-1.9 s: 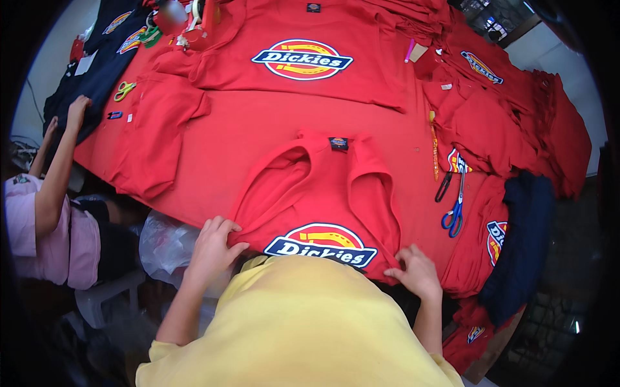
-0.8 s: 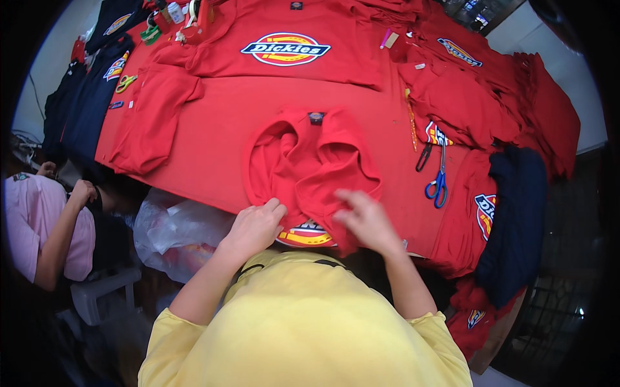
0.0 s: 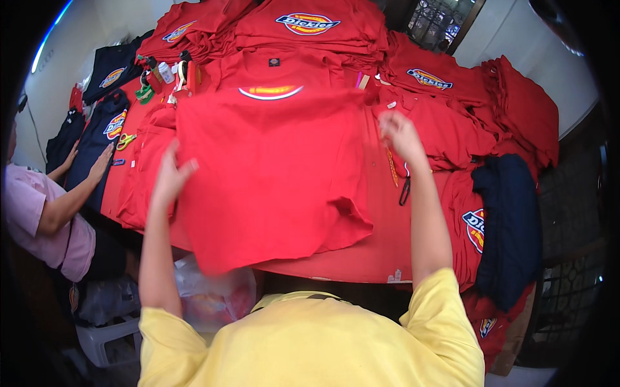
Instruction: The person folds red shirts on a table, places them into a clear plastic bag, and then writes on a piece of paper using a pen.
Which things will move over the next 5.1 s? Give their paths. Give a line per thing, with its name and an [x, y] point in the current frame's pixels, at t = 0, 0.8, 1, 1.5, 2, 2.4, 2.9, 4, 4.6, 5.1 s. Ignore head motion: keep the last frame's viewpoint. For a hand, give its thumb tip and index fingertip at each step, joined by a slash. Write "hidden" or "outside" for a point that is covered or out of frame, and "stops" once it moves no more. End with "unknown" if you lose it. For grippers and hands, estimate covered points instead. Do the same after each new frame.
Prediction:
red Dickies sleeveless shirt: [271, 169] [293, 172] [284, 175] [281, 177] [273, 192] [260, 191] [249, 205] [295, 172] [322, 187] [332, 186]
left hand: [198, 163]/[181, 140] [204, 267]/[198, 260] [192, 265]/[185, 257] [204, 290]/[207, 274] [227, 294]/[226, 287] [234, 298]/[234, 298] [219, 295]/[221, 298] [185, 201]/[179, 205] [355, 146]/[361, 133] [359, 128]/[360, 123]
right hand: [386, 128]/[386, 123] [403, 250]/[401, 235] [404, 249]/[400, 237] [416, 249]/[411, 244] [323, 201]/[317, 196] [205, 146]/[199, 147] [202, 140]/[199, 124] [387, 262]/[401, 245] [401, 291]/[405, 290] [398, 278]/[403, 279]

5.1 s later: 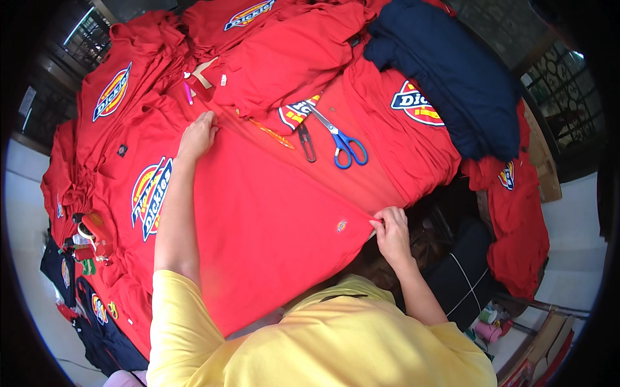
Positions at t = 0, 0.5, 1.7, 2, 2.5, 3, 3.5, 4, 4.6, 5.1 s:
red Dickies sleeveless shirt: [237, 208] [232, 212] [230, 225] [197, 238] [200, 259] [204, 268] [203, 281] [211, 231] [153, 240] [139, 173]
left hand: [217, 129]/[214, 124] [203, 124]/[206, 116] [183, 130]/[176, 116] [196, 317]/[191, 317] [251, 336]/[251, 334] [267, 349]/[265, 354] [262, 356]/[260, 359] [170, 295]/[167, 300] [74, 303]/[69, 294] [112, 264]/[113, 264]
right hand: [374, 222]/[379, 218] [381, 238]/[387, 238] [392, 227]/[393, 224] [308, 220]/[304, 219] [142, 259]/[140, 251] [146, 247]/[147, 240] [111, 250]/[107, 241] [250, 140]/[260, 130] [190, 19]/[190, 19] [214, 121]/[215, 119]

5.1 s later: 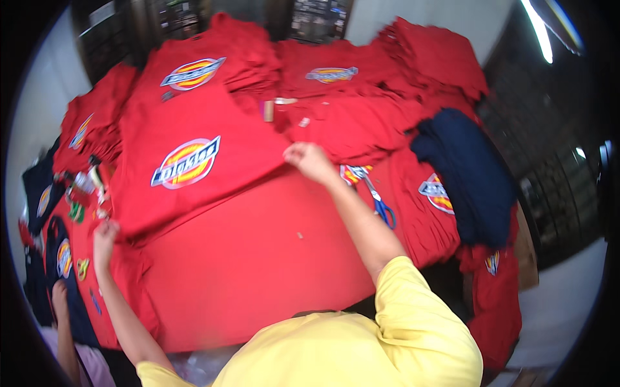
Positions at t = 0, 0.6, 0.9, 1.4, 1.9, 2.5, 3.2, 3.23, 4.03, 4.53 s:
red Dickies sleeveless shirt: [426, 203] [432, 218] [428, 228] [449, 271] [447, 270] [331, 360] [355, 378] [349, 384] [267, 283] [262, 269]
left hand: [116, 224]/[117, 225] [185, 243]/[187, 236] [319, 298]/[316, 280] [331, 277]/[343, 268] [425, 249]/[424, 247] [298, 368]/[298, 352] outside/[300, 382] outside [184, 257]/[182, 260] [195, 232]/[190, 230]
right hand: [293, 154]/[293, 152] [439, 196]/[432, 202] [417, 206]/[421, 205] [395, 292]/[404, 292] [427, 302]/[431, 300] [349, 345]/[344, 343] [423, 325]/[392, 323] [422, 319]/[393, 312] [310, 188]/[310, 173] [292, 181]/[297, 180]

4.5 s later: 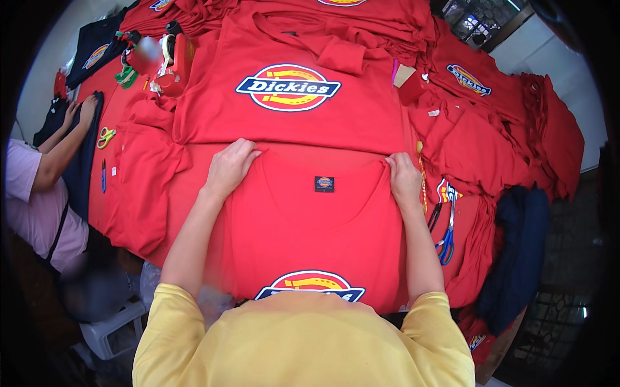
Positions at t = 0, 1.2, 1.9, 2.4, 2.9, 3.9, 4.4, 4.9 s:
left hand: [257, 155]/[252, 150] [250, 147]/[242, 147] [299, 187]/[308, 175] [297, 198]/[319, 189] [252, 154]/[243, 150] [237, 293]/[227, 289] [234, 261]/[224, 244] [252, 175]/[241, 150]
right hand: [387, 158]/[393, 159] [383, 171]/[385, 166] [337, 203]/[325, 187] [343, 201]/[330, 185] [376, 167]/[383, 164] [401, 274]/[410, 279] [400, 273]/[408, 271] [367, 198]/[380, 171]

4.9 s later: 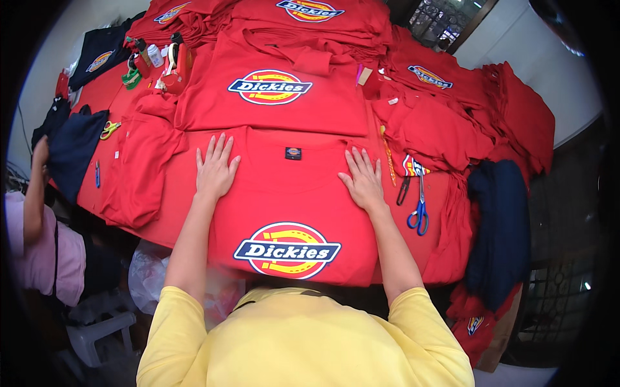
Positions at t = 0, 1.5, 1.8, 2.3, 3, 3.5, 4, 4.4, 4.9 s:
left hand: [235, 160]/[227, 139] [169, 81]/[165, 81] [168, 84]/[157, 84] [164, 85]/[159, 84] [231, 120]/[223, 104] [289, 185]/[290, 174] [301, 204]/[304, 185] [301, 203]/[308, 185] [217, 231]/[203, 218]

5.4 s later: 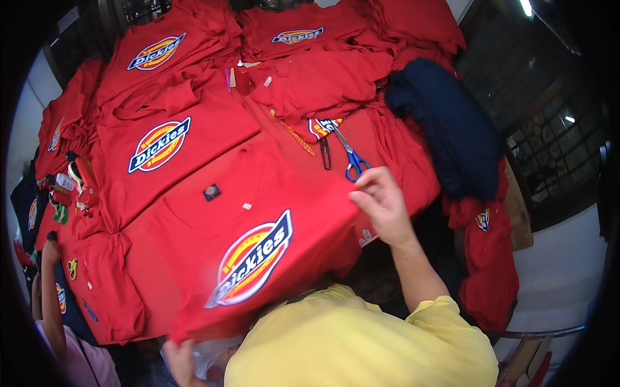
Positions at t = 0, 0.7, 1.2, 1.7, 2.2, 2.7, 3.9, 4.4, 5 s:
red Dickies sleeveless shirt: [254, 242] [375, 262] [529, 203] [492, 218] stops
red sleeveless shirt: [407, 160] [407, 160] [407, 160] [407, 160] [364, 202] [310, 279] [270, 297] [295, 319] [329, 281]
blue-handled scissors: [352, 157] [352, 157] [352, 157] [352, 157] [352, 157] [351, 160] [375, 163] stops
left hand: [188, 339]/[180, 325] [393, 316]/[407, 290] [392, 220]/[382, 206] [405, 194]/[388, 176] [345, 240]/[329, 225] [265, 309]/[258, 305] [255, 360]/[228, 349] [313, 346]/[275, 325] [268, 334]/[265, 334]
right hand: [346, 208]/[349, 194] [405, 279]/[394, 247] [537, 224]/[532, 211] [441, 210]/[436, 202] [381, 163]/[381, 157] [358, 181]/[350, 173] [286, 227]/[297, 222] [310, 307]/[278, 324] [400, 265]/[370, 263]

